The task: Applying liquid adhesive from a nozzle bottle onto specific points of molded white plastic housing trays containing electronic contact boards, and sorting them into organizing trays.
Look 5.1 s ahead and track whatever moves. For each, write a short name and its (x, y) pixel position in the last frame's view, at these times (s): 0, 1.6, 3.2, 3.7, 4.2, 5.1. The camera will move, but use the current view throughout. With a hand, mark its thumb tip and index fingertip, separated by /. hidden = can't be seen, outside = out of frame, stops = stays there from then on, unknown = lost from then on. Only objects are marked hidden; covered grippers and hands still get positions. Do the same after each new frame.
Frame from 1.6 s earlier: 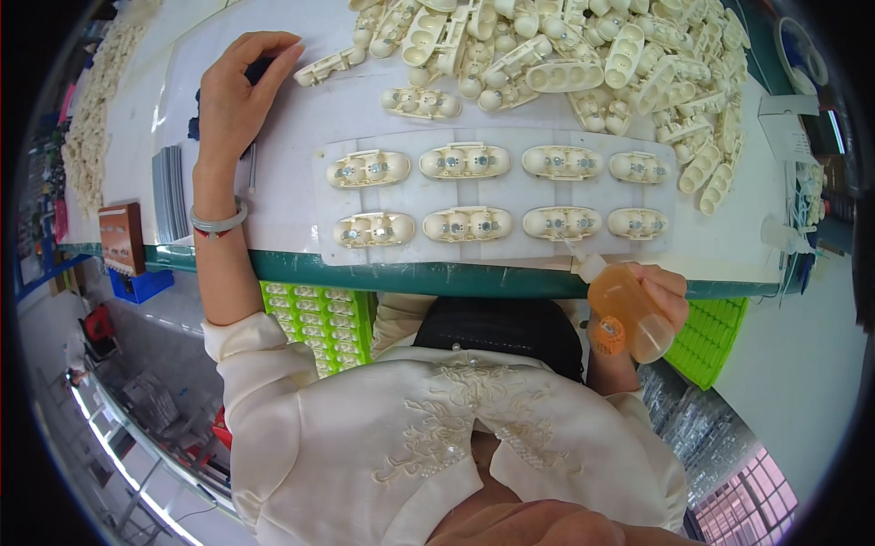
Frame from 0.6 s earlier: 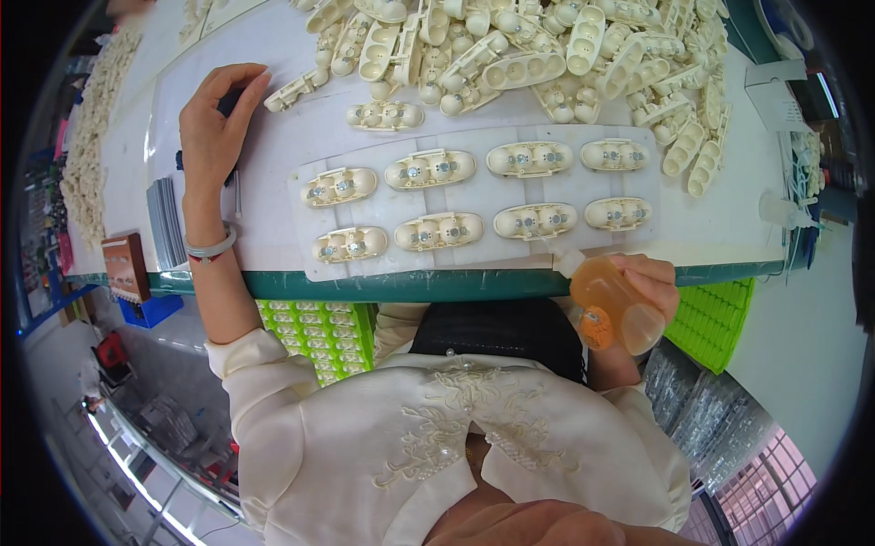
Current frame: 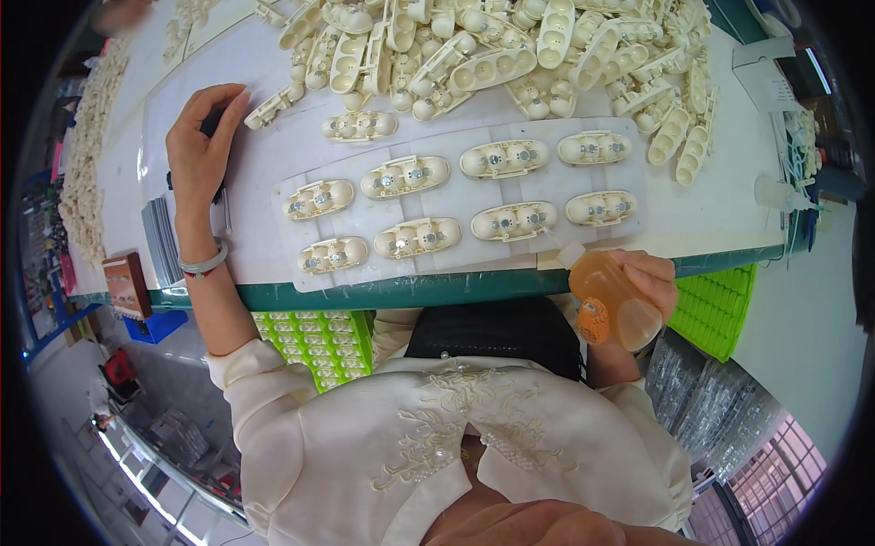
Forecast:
nozzle bottle of amber glue: (612, 298) (680, 295) (673, 281) (659, 287) (665, 286) (680, 284)
right hand: (578, 300)/(630, 271) (641, 298)/(688, 265) (645, 296)/(684, 246) (626, 276)/(668, 258) (638, 279)/(670, 254) (659, 274)/(689, 254)

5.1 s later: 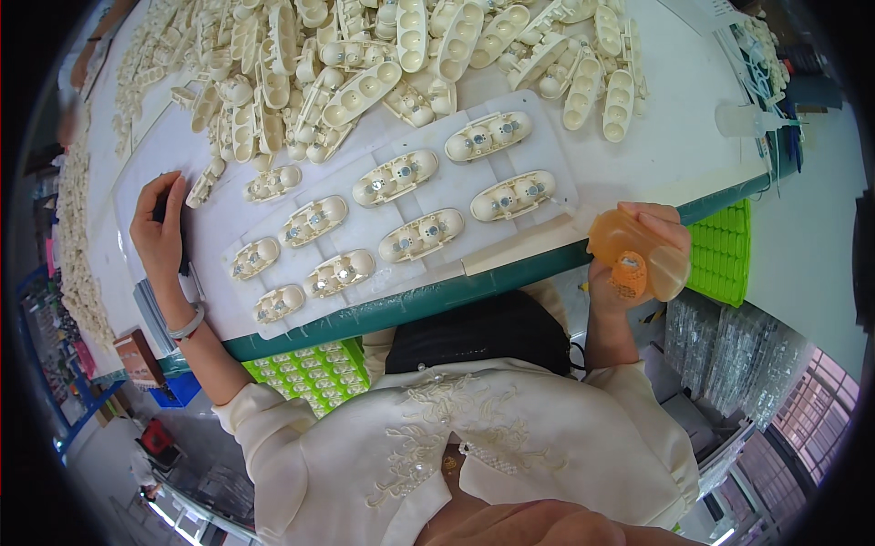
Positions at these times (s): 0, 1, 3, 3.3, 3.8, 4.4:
nozzle bottle of amber glue: (637, 253) (663, 241) (706, 73) stops
white housing with contact boards: (254, 258) (254, 258) (182, 441) (337, 471) (341, 462) hidden
white housing with contact boards: (278, 303) (278, 303) (378, 403) (285, 352) (247, 340) hidden
left hand: (176, 186)/(174, 177) (176, 183)/(174, 172) (192, 448)/(175, 433) (348, 467)/(342, 465) (353, 457)/(354, 460) (326, 449)/(327, 457)
right hand: (608, 248)/(643, 215) (642, 240)/(678, 207) (416, 378)/(380, 381) (293, 350)/(282, 339) (256, 337)/(247, 325) (333, 366)/(323, 360)

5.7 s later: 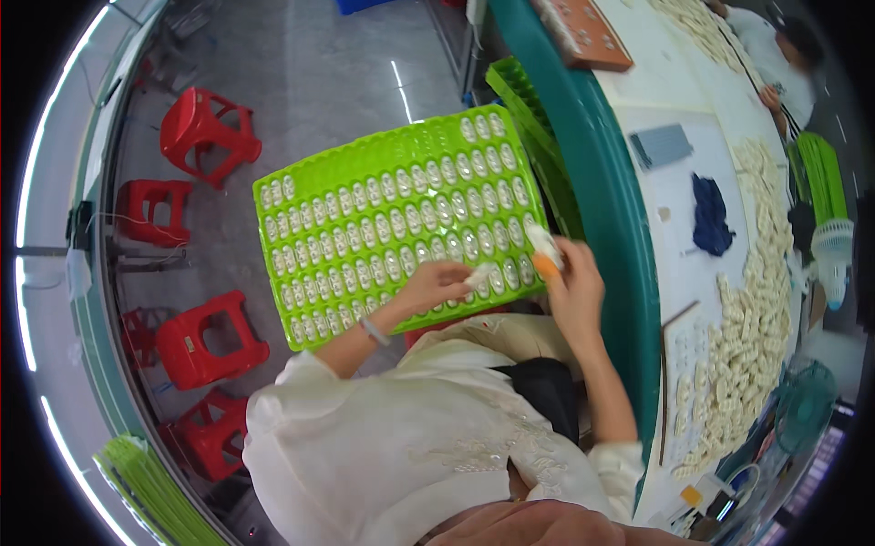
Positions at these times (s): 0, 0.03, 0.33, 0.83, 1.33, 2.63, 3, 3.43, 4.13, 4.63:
white housing with contact boards: (479, 276) (462, 277) (346, 261) (307, 182) (306, 184) (314, 170) hidden hidden hidden (297, 187)
white housing with contact boards: (543, 244) (526, 219) (452, 143) (448, 137) stops
white housing with contact boards: (698, 374) (698, 374) (698, 374) (698, 374) (698, 374) (698, 374) (698, 374) (698, 374) (737, 320) (335, 254)
white housing with contact boards: (680, 421) (680, 421) (680, 421) (680, 421) (680, 421) (680, 421) (680, 421) (680, 421) (595, 381) (459, 151)
left hand: (475, 290)/(479, 277) (453, 289)/(456, 278) (345, 275)/(344, 269) (313, 195)/(304, 196) (312, 183)/(298, 184) (320, 166)/(318, 164) (637, 223)/(615, 224) (713, 376)/(703, 345) (714, 329)/(727, 301) (336, 270)/(332, 260)
right hand: (558, 273)/(572, 255) (530, 236)/(540, 220) (449, 151)/(471, 148) (504, 260)/(505, 255) (554, 318)/(551, 310) (555, 326)/(554, 316) (607, 399)/(615, 385) (659, 438)/(684, 425) (592, 397)/(608, 384) (454, 155)/(468, 149)

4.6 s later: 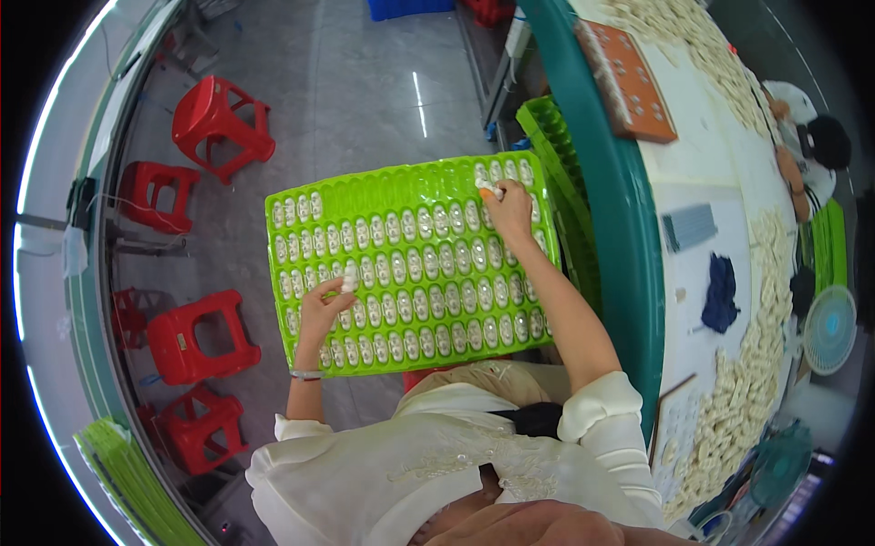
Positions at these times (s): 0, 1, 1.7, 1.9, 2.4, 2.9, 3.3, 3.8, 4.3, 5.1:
white housing with contact boards: (350, 277) hidden hidden hidden (335, 197) (335, 197) hidden hidden hidden hidden
white housing with contact boards: (670, 447) (670, 447) (683, 453) (655, 404) (343, 268) (338, 202) (349, 193) hidden hidden hidden
white housing with contact boards: hidden hidden hidden hidden (461, 196) (454, 178) hidden hidden hidden hidden
white housing with contact boards: (488, 188) hidden hidden hidden (469, 176) (469, 176) hidden hidden hidden hidden
white oval plastic housing: hidden hidden hidden hidden hidden hidden hidden (727, 364) (722, 358) (688, 402)
white oval plastic housing: hidden hidden hidden hidden hidden hidden hidden (707, 408) (697, 387) (677, 437)
left hand: (349, 294)/(346, 282) (493, 211)/(482, 190) (671, 449)/(685, 438) (640, 414)/(657, 397) (346, 280)/(342, 272) (339, 213)/(329, 209) (352, 200)/(340, 200) (646, 207)/(655, 203) (712, 359)/(720, 350) (683, 400)/(694, 401)
right hand: (483, 193)/(497, 188) (571, 397)/(576, 384) (665, 469)/(680, 458) (691, 485)/(706, 475) (458, 206)/(474, 199) (487, 251)/(498, 244) (548, 360)/(549, 353) (616, 460)/(626, 447) (688, 395)/(697, 388) (662, 446)/(678, 437)

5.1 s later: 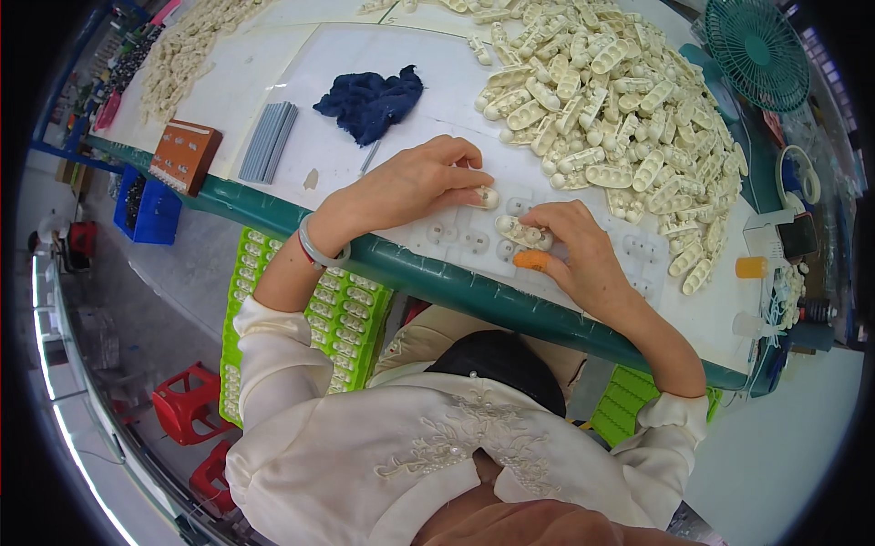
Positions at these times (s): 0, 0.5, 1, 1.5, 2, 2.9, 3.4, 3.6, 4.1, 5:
white oval plastic housing: (524, 233) (543, 213) (533, 213) stops
white oval plastic housing: hidden hidden (500, 110) (458, 138) (464, 166) (457, 238) stops
white oval plastic housing: hidden hidden hidden (518, 113) (554, 243) (525, 255) stops
white oval plastic housing: hidden hidden hidden hidden hidden hidden (681, 145) (692, 165) (590, 228) (594, 233)
white oval plastic housing: hidden hidden hidden hidden hidden hidden (499, 124) (504, 125) (506, 124) (589, 271)
left hand: (470, 203)/(490, 182) (506, 135)/(501, 112) (504, 131)/(502, 98) (463, 143)/(473, 117) (459, 155)/(485, 155) (460, 241)/(481, 195) (493, 140)/(493, 117) (503, 146)/(496, 122) (503, 143)/(504, 121) (565, 292)/(591, 271)
right hand: (526, 259)/(531, 229) (545, 242)/(547, 219) (555, 209)/(552, 191) (539, 126)/(525, 104) (548, 258)/(559, 231) (578, 179)/(572, 153) (678, 161)/(677, 143) (703, 178)/(697, 161) (606, 245)/(604, 220) (637, 237)/(639, 214)

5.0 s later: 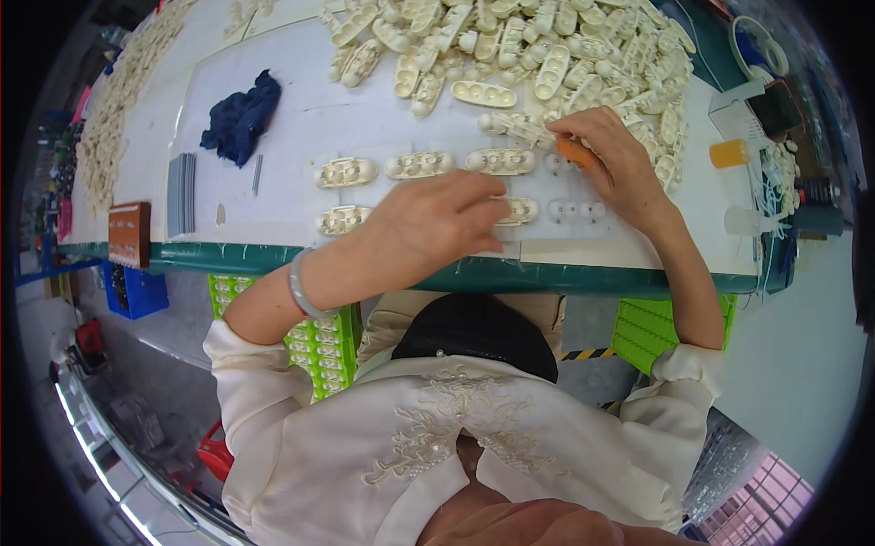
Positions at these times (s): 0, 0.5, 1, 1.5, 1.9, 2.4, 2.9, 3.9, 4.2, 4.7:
clear nozzle bottle: (744, 221) (744, 221) (744, 221) (744, 221) (748, 228) (738, 231) (655, 126) (483, 173) (459, 178) (457, 172)
white oval plastic housing: (506, 124) (536, 130) (578, 167) (576, 166) (576, 166) (576, 166) (576, 166) hidden hidden hidden
white oval plastic housing: (541, 136) (578, 171) (608, 218) (579, 211) (579, 213) (579, 213) (579, 213) hidden hidden hidden
left hand: (489, 242)/(509, 211) (512, 133)/(526, 116) (581, 167)/(585, 156) (565, 150)/(564, 142) (559, 136)/(561, 129) (341, 82)/(344, 74) (325, 146)/(333, 106) (302, 76)/(316, 75) (307, 75)/(320, 75) (295, 72)/(307, 72)
right hand: (567, 153)/(558, 126) (584, 168)/(589, 154) (616, 232)/(620, 208) (598, 218)/(608, 199) (736, 226)/(764, 233) (762, 250)/(738, 188) (702, 126)/(639, 86) (426, 188)/(466, 124) (407, 194)/(444, 136) (413, 180)/(438, 129)

